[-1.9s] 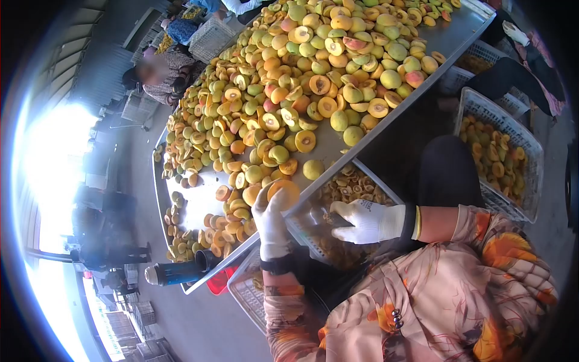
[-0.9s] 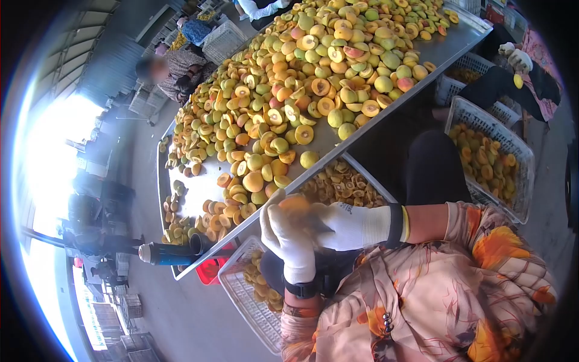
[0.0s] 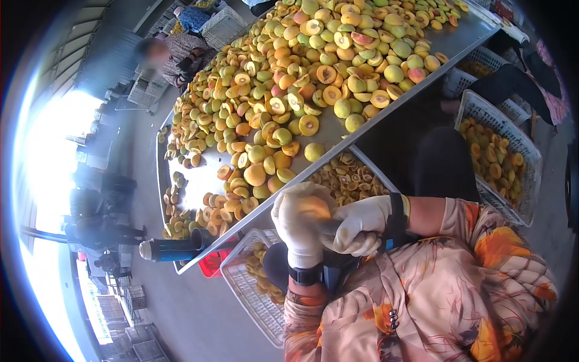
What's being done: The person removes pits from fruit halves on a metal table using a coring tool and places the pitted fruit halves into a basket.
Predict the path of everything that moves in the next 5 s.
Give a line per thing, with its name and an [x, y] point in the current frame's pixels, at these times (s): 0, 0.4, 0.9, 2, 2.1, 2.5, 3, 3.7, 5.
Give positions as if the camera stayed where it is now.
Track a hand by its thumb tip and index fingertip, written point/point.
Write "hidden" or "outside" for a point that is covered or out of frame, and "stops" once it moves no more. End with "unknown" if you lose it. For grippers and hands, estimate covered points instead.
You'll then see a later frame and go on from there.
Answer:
metal coring tool: [327, 226] [347, 220] [332, 200] [330, 241] [332, 234] [335, 223] [331, 235] [350, 207] [313, 211]
yellow peach half: [285, 176] [285, 176] [287, 170] [310, 228] [311, 222] [315, 209] [273, 228] hidden hidden
yellow-green peach half: [315, 152] [315, 152] [315, 152] [315, 152] [315, 152] [315, 152] [315, 152] [310, 141] [309, 222]
left hand: [284, 194]/[305, 188] [246, 232]/[236, 234] [287, 171]/[274, 173] [289, 218]/[303, 209] [290, 212]/[304, 203] [290, 198]/[306, 191] [249, 218]/[268, 208] [324, 140]/[306, 136] [301, 227]/[302, 213]
right hand: [337, 249]/[348, 245] [359, 226]/[357, 220] [344, 211]/[342, 202] [337, 255]/[328, 251] [340, 253]/[334, 249] [340, 240]/[333, 236] [351, 254]/[355, 250] [361, 221]/[353, 213] [318, 236]/[317, 216]

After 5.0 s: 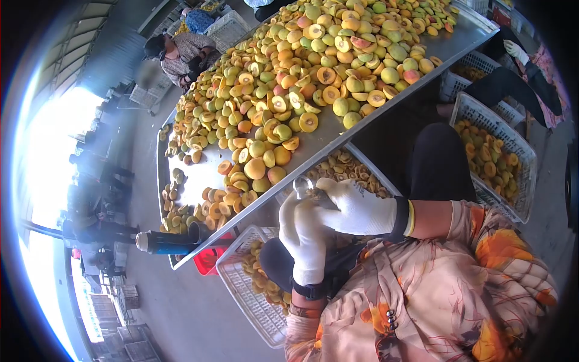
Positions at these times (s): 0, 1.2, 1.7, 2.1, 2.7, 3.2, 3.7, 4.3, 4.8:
metal coring tool: [312, 192] [315, 222] [319, 210] [325, 202] [332, 205] [328, 212] [335, 210] [333, 192] [319, 223]
yellow-green peach half: [308, 205] [291, 201] [299, 186] [311, 181] [321, 185] [319, 193] hidden hidden hidden
yellow-orange peach half: [261, 185] [261, 185] [261, 185] [261, 185] [261, 185] [261, 185] [261, 185] [262, 167] [294, 214]
left hand: [300, 207]/[301, 195] [267, 203]/[281, 189] [276, 181]/[294, 175] [284, 173]/[308, 174] [298, 176]/[316, 183] [298, 184]/[316, 185] [246, 234]/[236, 228] [269, 161]/[265, 154] [272, 207]/[286, 192]
right hand: [316, 215]/[316, 197] [309, 235]/[300, 225] [323, 229]/[326, 228] [335, 228]/[346, 223] [346, 230]/[349, 224] [346, 234]/[353, 227] [349, 218]/[348, 212] [342, 200]/[342, 193] [319, 229]/[316, 215]

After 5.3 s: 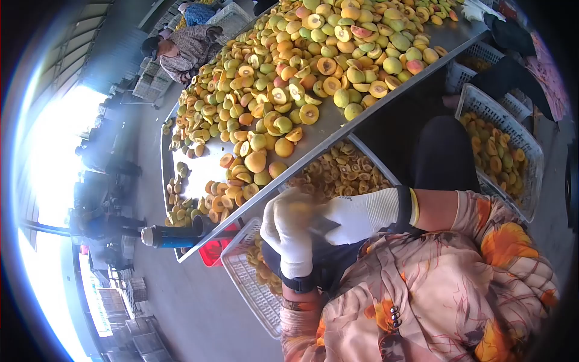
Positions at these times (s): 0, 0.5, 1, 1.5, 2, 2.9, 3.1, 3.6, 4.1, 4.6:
metal coring tool: [321, 224] [329, 220] [341, 209] [314, 188] [330, 220] [329, 204] [330, 203] [337, 203] [342, 200] [324, 187]
yellow-orange peach half: [299, 210] [269, 217] hidden hidden hidden hidden hidden hidden hidden hidden
large orange peach half: [255, 162] [255, 162] [257, 156] [287, 182] [306, 204] [310, 182] [312, 181] [253, 223] hidden hidden
golden peach half: [284, 148] [284, 148] [284, 148] [284, 148] [284, 148] [284, 148] [284, 148] [284, 148] [284, 143] [300, 176]
left hand: [275, 201]/[294, 194] [260, 200]/[271, 198] [267, 160]/[250, 150] [269, 192]/[276, 166] [289, 201]/[291, 184] [284, 182]/[296, 166] [285, 177]/[302, 162] [237, 213]/[244, 210] [296, 146]/[278, 135] [301, 193]/[296, 153]
right hand: [325, 237]/[312, 230] [350, 237]/[351, 237] [353, 212]/[349, 209] [318, 203]/[311, 186] [327, 221]/[320, 211] [331, 216]/[324, 214] [336, 221]/[335, 221] [355, 223]/[357, 222] [353, 209]/[350, 202] [324, 197]/[324, 187]

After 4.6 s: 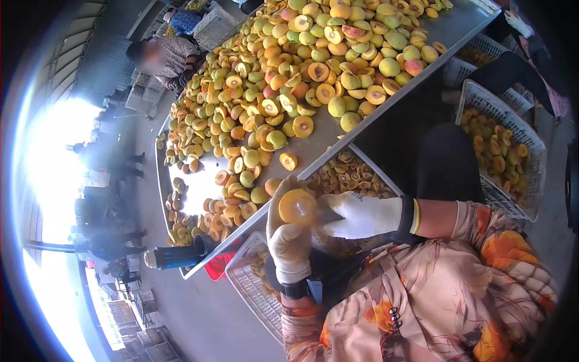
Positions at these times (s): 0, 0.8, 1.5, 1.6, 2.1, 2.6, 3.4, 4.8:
metal coring tool: [323, 214] [327, 246] [328, 237] [331, 230] [345, 211] [322, 204] [333, 224] [346, 213]
golden peach half: [297, 207] [305, 227] [280, 228] [258, 251] hidden hidden hidden hidden
small orange peach half: [289, 161] [289, 161] [289, 161] [289, 161] [291, 152] [296, 193] [300, 225] hidden
left hand: [298, 230]/[290, 182] [281, 228]/[303, 207] [254, 222]/[274, 212] [236, 243]/[249, 236] [298, 156]/[285, 150] [286, 183]/[292, 174] [285, 214]/[300, 202] [260, 198]/[253, 196]
right hand: [323, 226]/[323, 214] [334, 270]/[337, 269] [355, 261]/[359, 255] [348, 249]/[350, 248] [355, 216]/[354, 209] [325, 213]/[326, 201] [339, 241]/[326, 223] [353, 220]/[351, 211]

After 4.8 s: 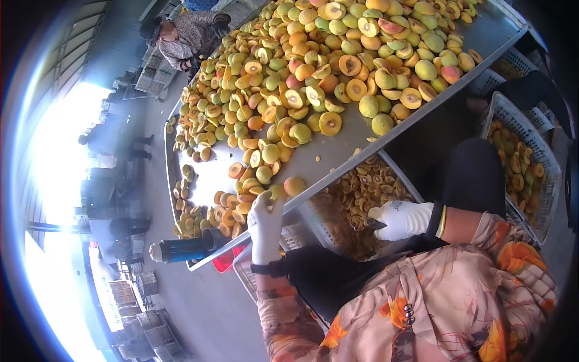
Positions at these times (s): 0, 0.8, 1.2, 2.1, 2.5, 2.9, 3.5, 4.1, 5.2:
metal coring tool: [372, 224] [368, 238] [376, 247] [368, 244] [366, 241] [365, 235] [370, 234] [371, 229] [365, 234]
red-green peach half: [295, 186] [343, 231] [352, 242] [349, 230] [349, 227] [348, 221] [356, 224] [352, 218] hidden
left hand: [280, 200]/[271, 196] [328, 246]/[333, 206] [336, 246]/[348, 218] [321, 224]/[345, 214] [316, 219]/[346, 210] [317, 210]/[351, 208] [334, 207]/[360, 208] [327, 199]/[359, 205] [245, 228]/[235, 228]
right hand: [379, 233]/[377, 221] [368, 251]/[366, 235] [374, 256]/[373, 241] [373, 262]/[361, 253] [374, 259]/[344, 243] [371, 256]/[360, 248] [377, 258]/[365, 246] [376, 252]/[360, 236] [377, 252]/[372, 231]

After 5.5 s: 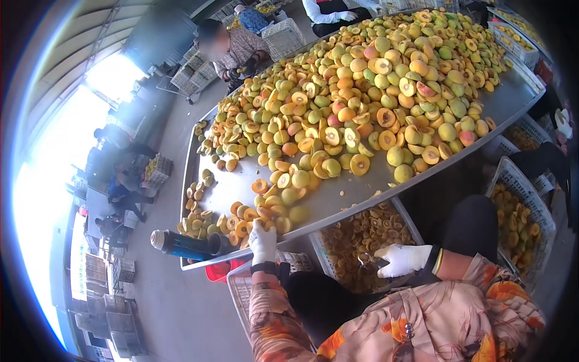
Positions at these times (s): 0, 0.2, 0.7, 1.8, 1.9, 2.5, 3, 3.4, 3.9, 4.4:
metal coring tool: [373, 261] [366, 245] [360, 270] [372, 267] [375, 266] [365, 240] [386, 272] [375, 283] [379, 276] [375, 272]
orange peach half: [261, 225] [274, 226] [347, 257] hidden hidden hidden hidden hidden hidden hidden
pale yellow peach half: [282, 224] [282, 224] [282, 224] [282, 224] [282, 217] [339, 243] [364, 265] [361, 273] [365, 258] [331, 255]
left hand: [272, 226]/[261, 221] [274, 224]/[274, 216] [327, 256]/[340, 240] [278, 232]/[266, 229] [293, 223]/[278, 219] [340, 243]/[343, 234] [346, 256]/[359, 246] [343, 263]/[355, 252] [350, 245]/[363, 237] [306, 243]/[327, 234]
right hand: [380, 273]/[377, 256] [369, 261]/[370, 245] [356, 279]/[356, 267] [381, 275]/[378, 267] [381, 274]/[378, 266] [363, 259]/[363, 243] [381, 285]/[379, 268] [371, 293]/[364, 281] [376, 292]/[367, 286] [389, 293]/[389, 292]

